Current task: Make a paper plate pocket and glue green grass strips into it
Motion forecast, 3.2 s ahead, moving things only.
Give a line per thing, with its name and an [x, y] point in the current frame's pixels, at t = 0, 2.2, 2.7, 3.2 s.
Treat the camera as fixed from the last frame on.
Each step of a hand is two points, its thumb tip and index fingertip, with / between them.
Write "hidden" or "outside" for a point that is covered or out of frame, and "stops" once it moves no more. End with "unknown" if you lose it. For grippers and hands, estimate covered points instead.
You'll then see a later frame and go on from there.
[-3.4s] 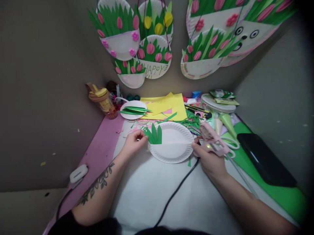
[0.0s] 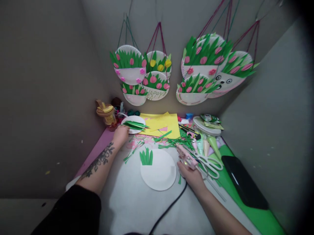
pink hot glue gun: [187, 158] [186, 160] [188, 159] [175, 157]
green paper grass strip: hidden hidden [151, 142] [158, 188]
left hand: [128, 131]/[131, 131] [139, 122]/[140, 122] [154, 134]/[153, 136] [171, 180]/[164, 185]
right hand: [177, 162]/[177, 156] [178, 164]/[178, 162] [185, 167]/[180, 158] [206, 168]/[207, 159]

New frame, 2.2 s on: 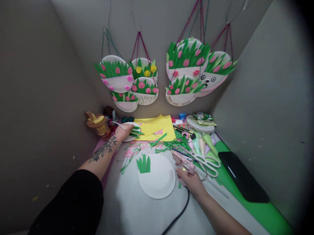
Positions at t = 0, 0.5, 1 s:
pink hot glue gun: [184, 163] [184, 163] [170, 162]
white-handled scissors: [204, 162] [204, 162] [198, 162]
green paper grass strip: hidden [146, 148] [156, 199]
left hand: [133, 129]/[134, 129] [148, 140]/[147, 142] [168, 188]/[162, 194]
right hand: [176, 168]/[176, 165] [182, 171]/[177, 162] [204, 169]/[203, 159]

